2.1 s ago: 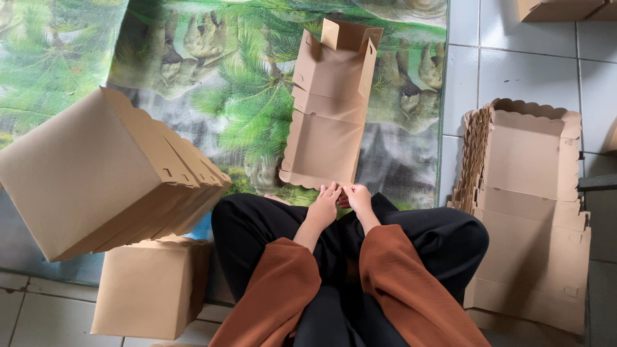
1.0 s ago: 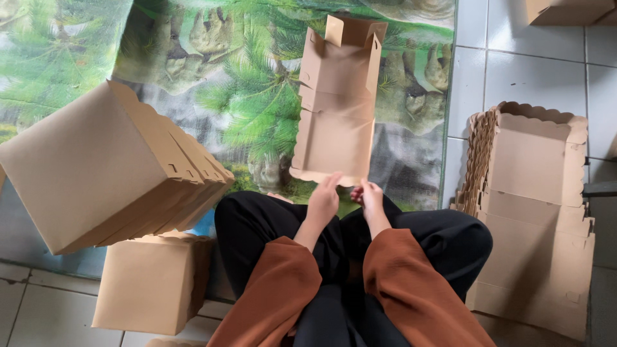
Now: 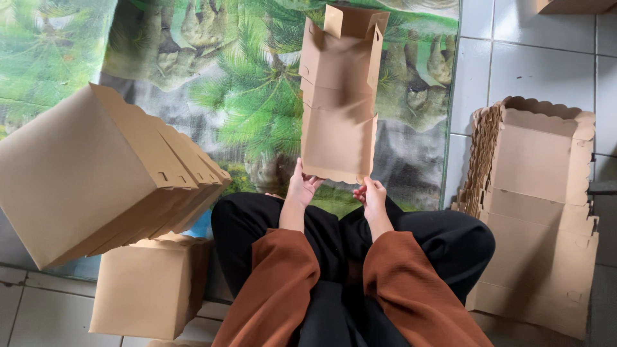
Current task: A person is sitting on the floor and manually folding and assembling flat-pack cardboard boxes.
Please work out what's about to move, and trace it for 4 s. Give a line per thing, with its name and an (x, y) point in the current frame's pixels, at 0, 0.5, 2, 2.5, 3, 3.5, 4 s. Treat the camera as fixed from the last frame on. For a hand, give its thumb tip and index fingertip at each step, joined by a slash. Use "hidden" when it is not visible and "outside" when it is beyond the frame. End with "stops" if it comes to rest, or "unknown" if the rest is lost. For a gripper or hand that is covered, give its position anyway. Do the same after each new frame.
partly folded brown cardboard box with scalloped lid: (339, 98) (336, 99) (333, 100) (335, 113) stops
left hand: (300, 157)/(310, 163) (311, 169)/(308, 162) (336, 177)/(319, 173) (330, 185)/(326, 192) (329, 180)/(322, 185) (329, 180)/(322, 184) (329, 180)/(325, 189)
right hand: (365, 177)/(365, 184) (366, 176)/(366, 183) (362, 175)/(357, 171) (360, 190)/(362, 185) (349, 202)/(347, 180) (340, 212)/(331, 193) (364, 203)/(359, 185)

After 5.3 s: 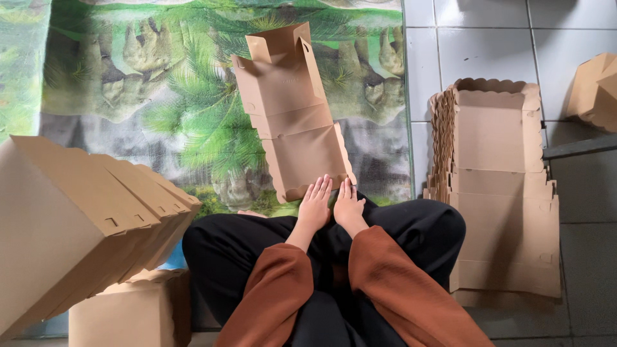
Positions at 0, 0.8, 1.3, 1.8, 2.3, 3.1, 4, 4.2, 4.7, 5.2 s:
partly folded brown cardboard box with scalloped lid: (295, 118) (295, 118) (296, 119) (294, 123) (292, 125) (318, 134) (317, 129) (307, 132) (294, 158) (295, 160)
left hand: (327, 208)/(330, 180) (309, 208)/(292, 191) (305, 212)/(293, 189) (287, 209)/(293, 199) (285, 206)/(287, 194) (333, 218)/(338, 210) (310, 211)/(314, 200) (311, 212)/(315, 201) (308, 216)/(314, 207) (318, 215)/(327, 210)
right hand: (346, 205)/(343, 184) (347, 209)/(344, 185) (347, 209)/(344, 185) (339, 203)/(335, 203) (337, 212)/(334, 196) (318, 194)/(321, 181) (326, 189)/(312, 170) (328, 188)/(311, 176) (345, 184)/(330, 183) (339, 184)/(341, 182)

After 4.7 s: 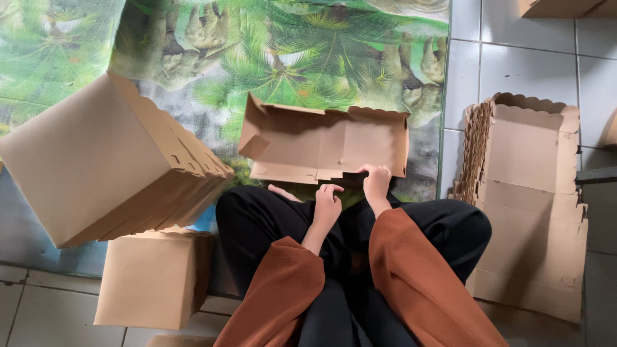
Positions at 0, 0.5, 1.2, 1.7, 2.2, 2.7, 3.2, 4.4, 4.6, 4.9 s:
left hand: (334, 199)/(342, 191) (343, 200)/(353, 196) (344, 184)/(349, 174) (347, 186)/(359, 161) (353, 185)/(357, 163) (353, 181)/(362, 164) (354, 185)/(360, 163) (356, 181)/(361, 167) (356, 180)/(358, 168) (349, 178)/(354, 166)
right hand: (372, 176)/(358, 173) (368, 174)/(370, 173) (361, 166)/(370, 156) (393, 156)/(390, 158) (410, 162)/(408, 158) (368, 180)/(361, 163) (388, 181)/(382, 166) (375, 180)/(375, 167) (375, 183)/(374, 168) (360, 185)/(355, 167)

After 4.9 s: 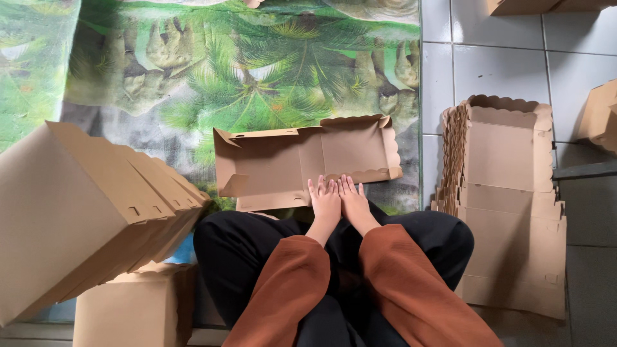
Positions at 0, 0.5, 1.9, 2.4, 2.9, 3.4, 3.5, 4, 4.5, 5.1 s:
partly folded brown cardboard box with scalloped lid: (308, 162) (310, 162) (317, 139) stops
left hand: (332, 196)/(336, 182) (330, 199)/(335, 183) (308, 178)/(318, 168) (315, 186)/(323, 182) (316, 183)/(322, 168) (318, 182)/(323, 169) (316, 181)/(322, 168) (316, 183)/(323, 169) (313, 185)/(323, 167) (268, 181)/(270, 169)
right hand: (345, 198)/(338, 180) (355, 198)/(345, 176) (357, 181)/(354, 166) (345, 172)/(329, 159) (340, 186)/(323, 162) (333, 187)/(324, 168) (337, 186)/(325, 166) (354, 186)/(339, 162) (349, 188)/(339, 161) (311, 213)/(313, 211)

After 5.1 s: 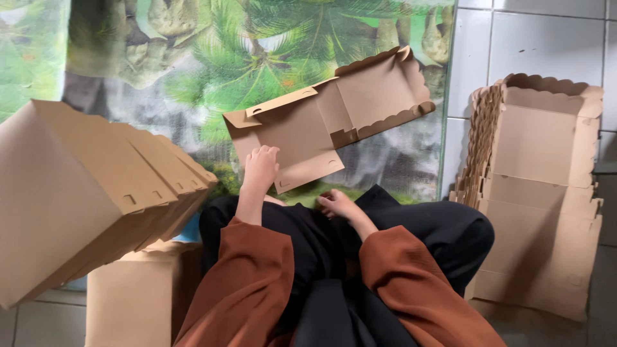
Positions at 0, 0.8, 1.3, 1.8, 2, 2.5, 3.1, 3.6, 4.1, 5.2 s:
partly folded brown cardboard box with scalloped lid: (330, 118) (351, 104) (345, 102) (344, 98) (344, 99) (344, 101) (344, 95) (346, 96) (345, 97) (354, 109)
left hand: (275, 164)/(278, 152) (300, 193)/(310, 186) (333, 196)/(324, 187) (320, 181)/(325, 167) (320, 180)/(325, 164) (323, 178)/(326, 164) (315, 181)/(326, 159) (317, 177)/(327, 163) (311, 178)/(329, 168) (337, 203)/(353, 191)
right hand: (319, 199)/(321, 197) (352, 144)/(350, 152) (334, 157)/(327, 146) (332, 169)/(323, 151) (330, 171)/(325, 153) (348, 163)/(341, 134) (357, 154)/(348, 124) (343, 160)/(338, 137) (341, 180)/(330, 158) (361, 182)/(375, 161)

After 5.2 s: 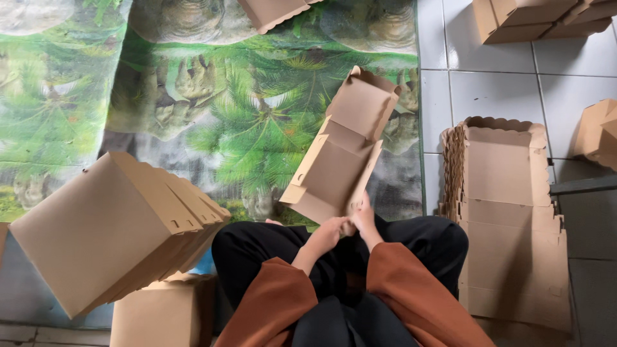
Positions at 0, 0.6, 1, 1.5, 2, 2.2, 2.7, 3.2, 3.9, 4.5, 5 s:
left hand: (336, 230)/(348, 218) (315, 206)/(314, 201) (333, 208)/(318, 206) (310, 208)/(310, 206) (316, 215)/(315, 216) (319, 214)/(318, 215) (320, 212)/(317, 216) (327, 212)/(319, 217) (326, 215)/(319, 219) (328, 211)/(323, 215) (329, 214)/(322, 216)
right hand: (355, 210)/(365, 191) (374, 196)/(381, 179) (324, 226)/(331, 229) (332, 221)/(333, 228) (324, 222)/(325, 207) (333, 223)/(328, 222) (330, 214)/(331, 209) (331, 210)/(331, 208) (325, 214)/(326, 213) (328, 208)/(326, 207) (326, 211)/(327, 207)

